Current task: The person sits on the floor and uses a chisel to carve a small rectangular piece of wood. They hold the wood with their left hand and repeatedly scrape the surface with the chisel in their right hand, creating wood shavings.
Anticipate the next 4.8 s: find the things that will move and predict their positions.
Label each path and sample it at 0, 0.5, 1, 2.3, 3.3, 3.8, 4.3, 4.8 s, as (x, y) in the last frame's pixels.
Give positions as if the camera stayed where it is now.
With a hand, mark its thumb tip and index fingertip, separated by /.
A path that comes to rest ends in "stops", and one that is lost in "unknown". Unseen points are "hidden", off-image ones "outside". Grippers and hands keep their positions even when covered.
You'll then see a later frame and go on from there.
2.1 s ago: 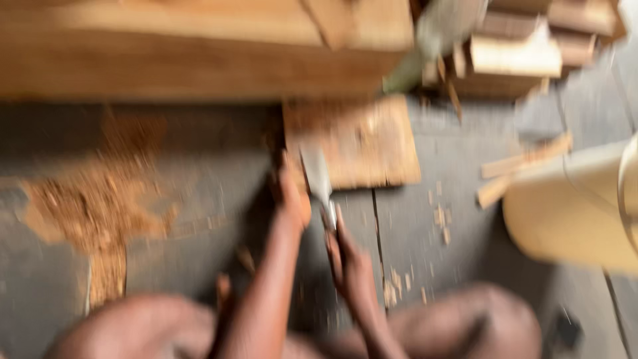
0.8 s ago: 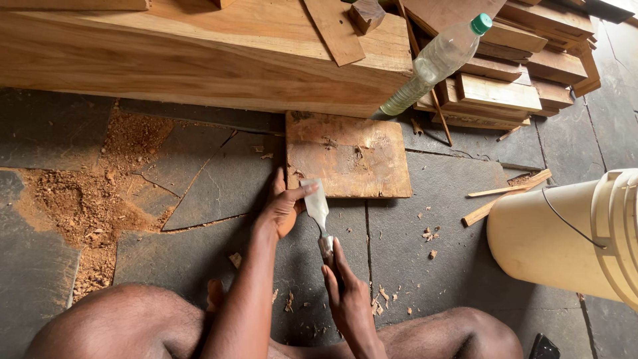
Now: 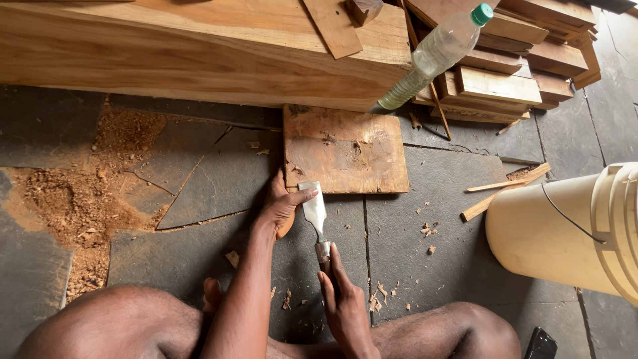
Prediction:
wide chisel with wooden handle: (322, 242) (318, 233) (323, 245) (319, 247) (318, 237) (316, 243) (312, 228) (316, 240)
left hand: (315, 195)/(298, 167) (313, 177)/(280, 173) (319, 191)/(296, 163) (319, 193)/(282, 170) (320, 188)/(287, 171) (318, 187)/(281, 174) (310, 169)/(281, 170) (318, 187)/(295, 161)
right hand: (323, 275)/(337, 243) (318, 266)/(333, 237) (323, 279)/(337, 245) (320, 281)/(334, 247) (318, 272)/(334, 239) (314, 274)/(331, 242) (310, 260)/(328, 228) (314, 273)/(332, 240)

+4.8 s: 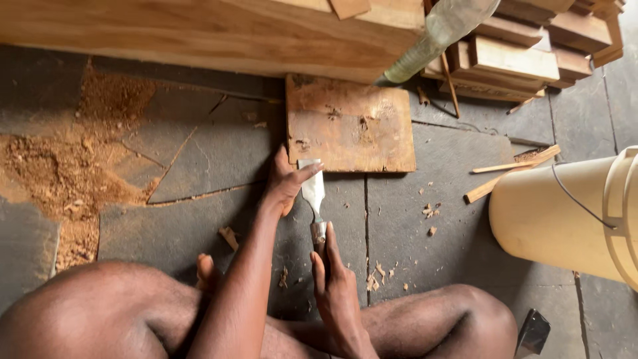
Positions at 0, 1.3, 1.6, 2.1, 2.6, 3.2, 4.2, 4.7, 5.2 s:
wide chisel with wooden handle: (318, 222) (318, 225) (316, 220) (314, 207) (319, 223) (314, 215) (317, 209) (318, 212) (317, 223)
left hand: (322, 168)/(297, 140) (326, 164)/(282, 143) (323, 158)/(284, 148) (320, 148)/(285, 148) (324, 163)/(288, 142) (319, 152)/(282, 148) (325, 149)/(284, 143) (281, 141)/(302, 141) (280, 141)/(306, 141)
right hand: (315, 256)/(335, 223) (316, 259)/(334, 224) (314, 254)/(334, 222) (310, 236)/(330, 201) (317, 259)/(337, 222) (310, 251)/(330, 214) (314, 242)/(335, 206) (314, 247)/(331, 213) (313, 258)/(332, 225)

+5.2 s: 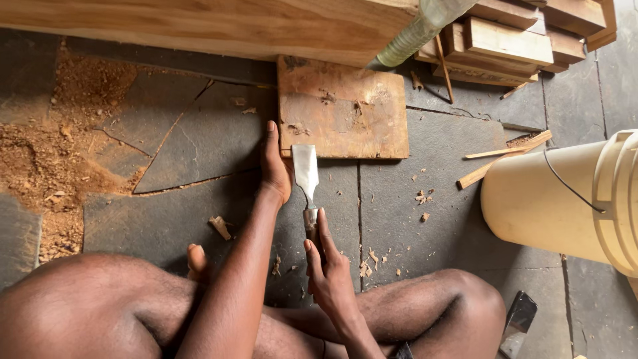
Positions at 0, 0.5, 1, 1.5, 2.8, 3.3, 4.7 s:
small rectangular wooden board: (343, 111) (343, 113) (342, 103) (349, 113) (293, 165) (300, 146) (300, 146)
wide chisel with wooden handle: (310, 208) (304, 200) (321, 204) (326, 194) (454, 204) (435, 186) (433, 187)
left hand: (270, 124)/(297, 123) (274, 135)/(296, 129) (280, 127)/(279, 121) (287, 132)/(293, 134) (261, 166)/(213, 135) (313, 182)/(294, 140) (256, 156)/(266, 143)
right hand: (306, 244)/(325, 210) (304, 232)/(320, 199) (320, 237)/(335, 205) (325, 234)/(341, 208) (442, 244)/(429, 237) (424, 214)/(418, 218) (420, 217)/(414, 213)

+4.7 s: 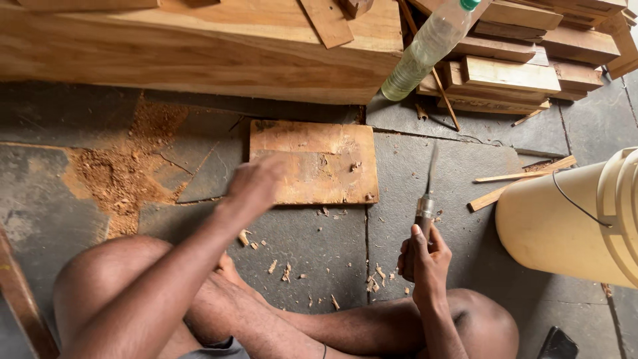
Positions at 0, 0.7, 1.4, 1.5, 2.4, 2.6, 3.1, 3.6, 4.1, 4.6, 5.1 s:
small rectangular wooden board: (313, 164) (310, 161) (330, 175) stops
wide chisel with wooden handle: (427, 201) (391, 204) (394, 206) (394, 209) (358, 240) (359, 239) (366, 227) (362, 231) (350, 231) (355, 231) (362, 235)
left hand: (275, 174)/(284, 164) (256, 179)/(259, 171) (304, 196)/(298, 194) (297, 207)/(293, 201) (282, 205)/(288, 204) (293, 191)/(291, 196) (272, 220)/(271, 142) (273, 212)/(272, 143) (271, 208)/(274, 143) stops
right hand: (415, 228)/(412, 227) (387, 231)/(394, 216) (389, 233)/(393, 220) (390, 239)/(399, 221) (374, 272)/(375, 243) (375, 270)/(375, 242) (389, 254)/(383, 228) (380, 252)/(379, 226) (373, 255)/(368, 230) (383, 253)/(374, 229) (381, 258)/(378, 231)

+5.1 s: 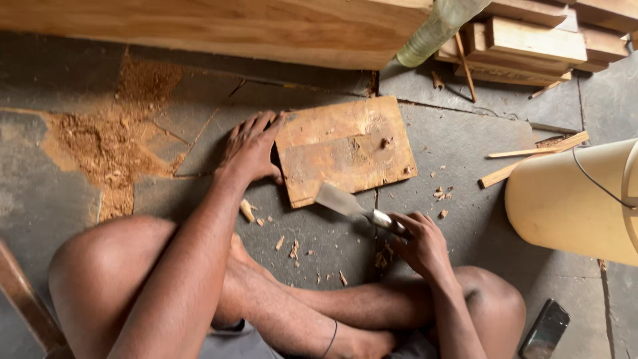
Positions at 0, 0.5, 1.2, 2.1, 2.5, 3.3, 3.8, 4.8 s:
small rectangular wooden board: (344, 151) (344, 150) (344, 149) (347, 152) (346, 152) (345, 150) (348, 152) (372, 142)
wide chisel with wooden handle: (373, 215) (356, 209) (361, 209) (366, 212) (373, 218) (369, 216) (376, 218) (479, 198)
left hand: (277, 183)/(282, 111) (279, 186)/(278, 114) (277, 183)/(277, 111) (279, 182)/(282, 119) (279, 181)/(281, 117) (279, 181)/(281, 116) (288, 160)/(287, 115) (314, 134)/(322, 129)
right hand: (392, 239)/(389, 211) (380, 232)/(377, 208) (382, 233)/(382, 208) (391, 242)/(387, 214) (394, 242)/(391, 215) (391, 238)/(388, 212) (403, 241)/(402, 219) (452, 206)/(453, 211)

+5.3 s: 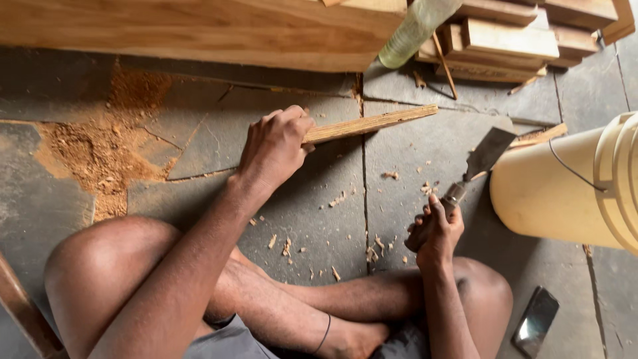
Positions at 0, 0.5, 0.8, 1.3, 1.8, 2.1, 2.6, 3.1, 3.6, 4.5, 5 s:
small rectangular wooden board: (354, 127) (360, 139) (357, 140) (337, 134) (356, 93) (236, 140) (238, 170) (228, 177) (225, 172) (228, 181) (228, 181)
wide chisel with wooden handle: (459, 188) (456, 183) (455, 183) (462, 183) (466, 181) (458, 176) (381, 203) (350, 234) (333, 239) (330, 227) (328, 230)
left hand: (306, 141)/(307, 131) (302, 171)/(308, 157) (306, 173)/(312, 157) (265, 135)/(268, 136) (318, 183)/(305, 118) (291, 189)/(267, 174) (280, 199)/(263, 195) (298, 207)/(294, 211) (265, 125)/(251, 119) (266, 128)/(257, 122) (264, 130)/(256, 125)
right hand: (434, 198)/(436, 202) (432, 194)/(435, 199) (431, 194)/(435, 198) (440, 195)/(441, 199) (439, 195)/(442, 195) (432, 202)/(441, 194) (383, 254)/(395, 222) (349, 282)/(365, 237) (338, 290)/(348, 239) (332, 263)/(341, 228) (331, 260)/(338, 225)

